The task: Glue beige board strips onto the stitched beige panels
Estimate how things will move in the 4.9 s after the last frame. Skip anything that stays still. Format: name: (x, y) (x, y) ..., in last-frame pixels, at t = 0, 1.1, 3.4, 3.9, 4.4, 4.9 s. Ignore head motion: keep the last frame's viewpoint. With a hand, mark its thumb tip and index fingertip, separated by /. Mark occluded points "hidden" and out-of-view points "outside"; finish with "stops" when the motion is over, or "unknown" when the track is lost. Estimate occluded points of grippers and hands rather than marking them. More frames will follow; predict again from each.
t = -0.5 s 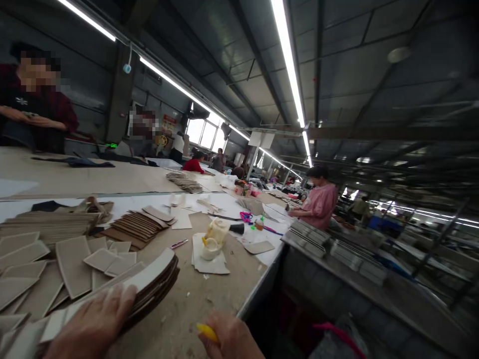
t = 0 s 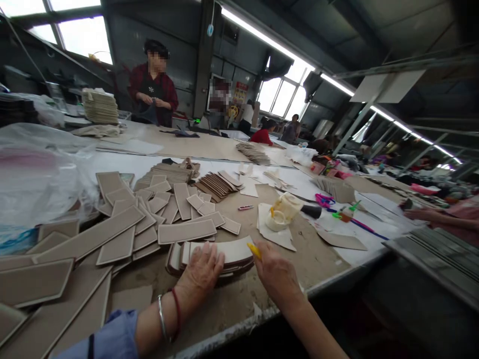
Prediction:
yellow-handled glue brush: (255, 250) (253, 254) (286, 214) (318, 231) (235, 308) (277, 303)
left hand: (211, 269)/(222, 257) (201, 272)/(199, 247) unknown
right hand: (257, 254)/(253, 245) (248, 253)/(250, 241) (281, 215)/(283, 217) (317, 220)/(320, 230) (238, 299)/(236, 302) (272, 297)/(275, 297)

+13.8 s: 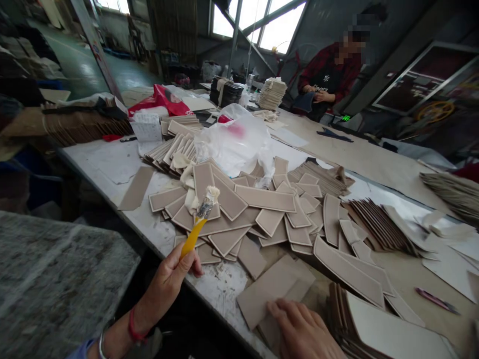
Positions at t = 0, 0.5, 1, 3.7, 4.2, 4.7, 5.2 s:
yellow-handled glue brush: (196, 230) (209, 233) (242, 247) hidden hidden outside hidden
wide beige board strip: (268, 290) (282, 275) (340, 358) (252, 243) stops
beige board strip: hidden (266, 291) (266, 291) (266, 291) outside outside outside
left hand: (195, 252)/(198, 267) (205, 256)/(211, 259) (240, 281)/(243, 276) (272, 310)/(271, 276) unknown
right hand: (280, 318)/(267, 297) (307, 308)/(301, 274) outside unknown

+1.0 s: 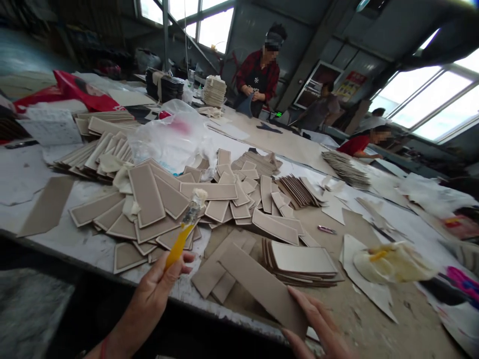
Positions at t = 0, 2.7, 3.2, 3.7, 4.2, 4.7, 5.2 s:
yellow-handled glue brush: (183, 233) hidden hidden outside outside outside outside
wide beige board strip: (262, 286) (201, 230) stops
beige board strip: (216, 265) (216, 265) (247, 300) (298, 358) (314, 354) outside (290, 319)
left hand: (181, 261)/(189, 258) (222, 278)/(220, 252) unknown

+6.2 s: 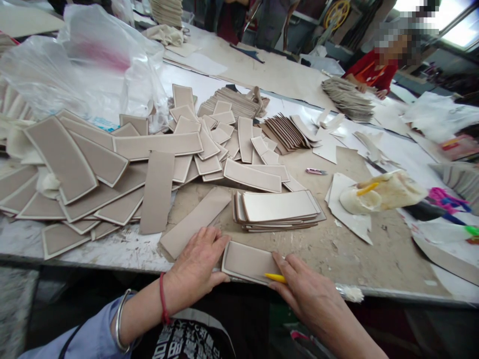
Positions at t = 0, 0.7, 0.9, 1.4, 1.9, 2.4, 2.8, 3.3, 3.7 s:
left hand: (223, 273)/(231, 243) (218, 270)/(229, 262) (218, 271)/(230, 264) (218, 271)/(229, 263) (218, 271)/(230, 264) (218, 271)/(228, 266) (217, 271)/(232, 264) (230, 279)/(238, 269) (232, 272)/(246, 265)

